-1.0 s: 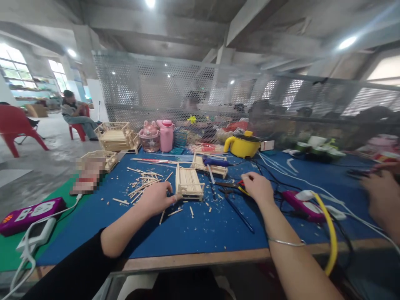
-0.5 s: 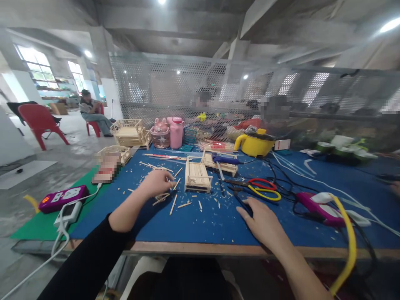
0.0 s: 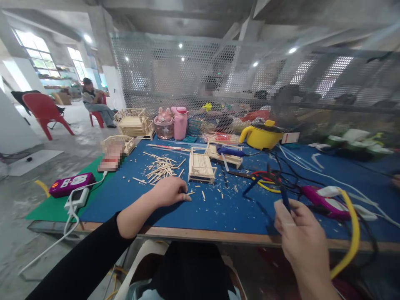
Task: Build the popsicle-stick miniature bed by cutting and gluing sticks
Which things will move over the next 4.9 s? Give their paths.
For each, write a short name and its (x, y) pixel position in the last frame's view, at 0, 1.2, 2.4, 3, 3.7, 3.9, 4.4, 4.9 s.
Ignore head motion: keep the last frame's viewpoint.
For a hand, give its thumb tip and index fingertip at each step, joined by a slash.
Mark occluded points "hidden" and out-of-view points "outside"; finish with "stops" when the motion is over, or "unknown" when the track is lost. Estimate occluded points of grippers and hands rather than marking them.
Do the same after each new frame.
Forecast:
blue-handled cutting pliers: (275, 182) (230, 183) (228, 159) (218, 162) (231, 159) (225, 163) (221, 162) (204, 170)
thin wooden stick: (190, 194) (205, 178) (196, 152) (196, 165) (209, 175) (207, 175) (203, 168) (193, 157)
left hand: (191, 195)/(185, 194) (211, 176)/(207, 183) (198, 154)/(194, 148) (198, 164)/(197, 163) (211, 182)/(206, 179) (209, 180)/(206, 184) (201, 170)/(196, 180) (191, 160)/(191, 169)
right hand: (276, 202)/(276, 204) (241, 196)/(227, 187) (221, 189)/(212, 156) (209, 171)/(206, 165) (213, 167)/(215, 160) (210, 172)/(210, 166) (208, 171)/(207, 162) (202, 183)/(196, 167)

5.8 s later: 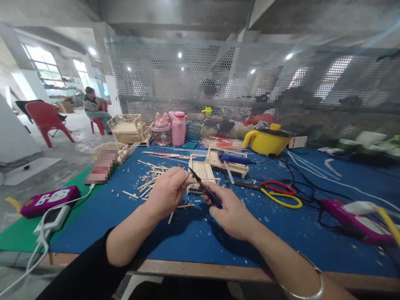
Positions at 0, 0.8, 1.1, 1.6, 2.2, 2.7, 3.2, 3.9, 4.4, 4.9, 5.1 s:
blue-handled cutting pliers: (205, 188) (204, 188) (204, 189) (199, 196) (199, 192) (196, 193) (194, 192) (252, 203) (265, 207) stops
left hand: (192, 178)/(186, 189) (191, 178)/(190, 186) (192, 179)/(191, 186) (214, 200)/(210, 185) (185, 170)/(202, 179) (181, 166)/(197, 191) (177, 162)/(196, 180) (191, 185)/(195, 192) (208, 211)/(210, 210) (201, 223)/(204, 203) (195, 220)/(199, 208)
right hand: (212, 208)/(195, 191) (212, 209)/(200, 201) (212, 210)/(201, 201) (204, 209)/(188, 187) (194, 203)/(186, 197) (188, 204)/(178, 200) (192, 206)/(181, 199) (249, 215)/(256, 195) (259, 202)/(253, 189) (247, 192)/(245, 196) (231, 210)/(230, 216)

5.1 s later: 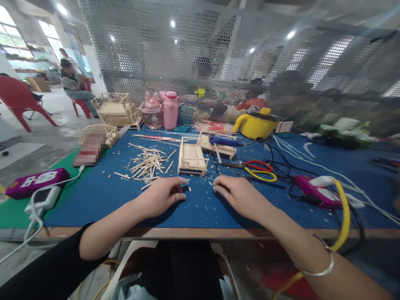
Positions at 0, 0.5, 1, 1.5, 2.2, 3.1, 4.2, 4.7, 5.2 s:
thin wooden stick: hidden (172, 154) (169, 155) (170, 154) (183, 158) (186, 163) (186, 165) (189, 161) (196, 160)
left hand: (185, 195)/(189, 185) (169, 148)/(173, 146) (169, 147)/(169, 152) (171, 158)/(177, 146) (179, 155)/(180, 143) (179, 155)/(179, 141) (183, 168)/(183, 144) stops
right hand: (217, 185)/(216, 191) (205, 191)/(196, 187) (203, 193)/(203, 196) (191, 188)/(193, 191) (185, 158)/(191, 156) (188, 163)/(187, 166) (185, 171)/(185, 175) (193, 163)/(194, 166) (223, 141)/(224, 143)

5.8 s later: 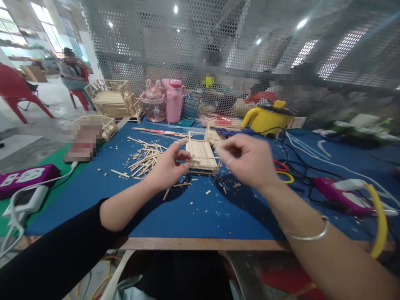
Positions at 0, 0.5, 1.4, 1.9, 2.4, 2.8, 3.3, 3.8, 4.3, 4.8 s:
left hand: (190, 166)/(189, 141) (191, 167)/(191, 142) (195, 163)/(190, 145) (196, 166)/(191, 145) (196, 165)/(191, 144) (197, 164)/(190, 144) (205, 169)/(195, 145) (203, 169)/(194, 145) stops
right hand: (221, 148)/(222, 152) (201, 164)/(202, 170) (203, 167)/(200, 163) (200, 167)/(196, 165) (200, 167)/(196, 166) (202, 166)/(197, 156) (208, 168)/(204, 156) (205, 165)/(204, 154) (208, 166)/(204, 150) (209, 166)/(203, 152)

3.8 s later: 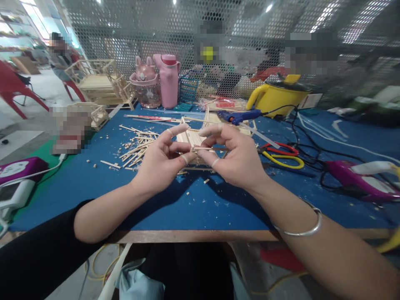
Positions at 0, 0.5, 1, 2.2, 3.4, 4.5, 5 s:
miniature wooden stick bed: (196, 146) (196, 146) (196, 146) (194, 149) (195, 142) (187, 149) (196, 151)
left hand: (198, 154)/(188, 127) (197, 152)/(186, 130) (197, 153)/(187, 130) (197, 156)/(188, 128) (180, 129)/(169, 113) (171, 164)/(161, 157) (182, 167)/(176, 160)
right hand: (201, 150)/(199, 137) (205, 151)/(200, 132) (206, 151)/(198, 135) (203, 154)/(196, 137) (227, 123)/(212, 128) (223, 125)/(204, 118) (225, 133)/(202, 129)

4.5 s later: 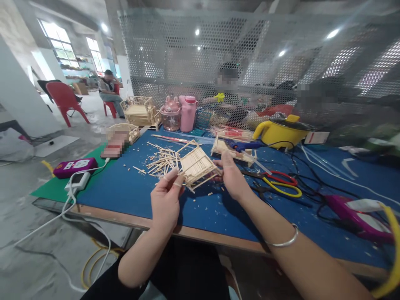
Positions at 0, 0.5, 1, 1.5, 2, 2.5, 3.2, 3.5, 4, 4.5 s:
miniature wooden stick bed: (198, 166) (204, 168) (213, 167) (218, 154) (216, 157) (210, 151) stops
left hand: (185, 174)/(179, 169) (192, 178)/(189, 173) (208, 192)/(206, 184) (213, 172)/(210, 176) (206, 168)/(206, 169) (201, 162)/(202, 165) stops
right hand: (223, 153)/(212, 146) (223, 158)/(209, 154) (229, 156)/(213, 155) (232, 134)/(218, 141) (242, 142)/(241, 138) (236, 177)/(238, 163) (234, 164)/(233, 167) (221, 152)/(223, 146) (226, 151)/(224, 150) (217, 148)/(222, 139)

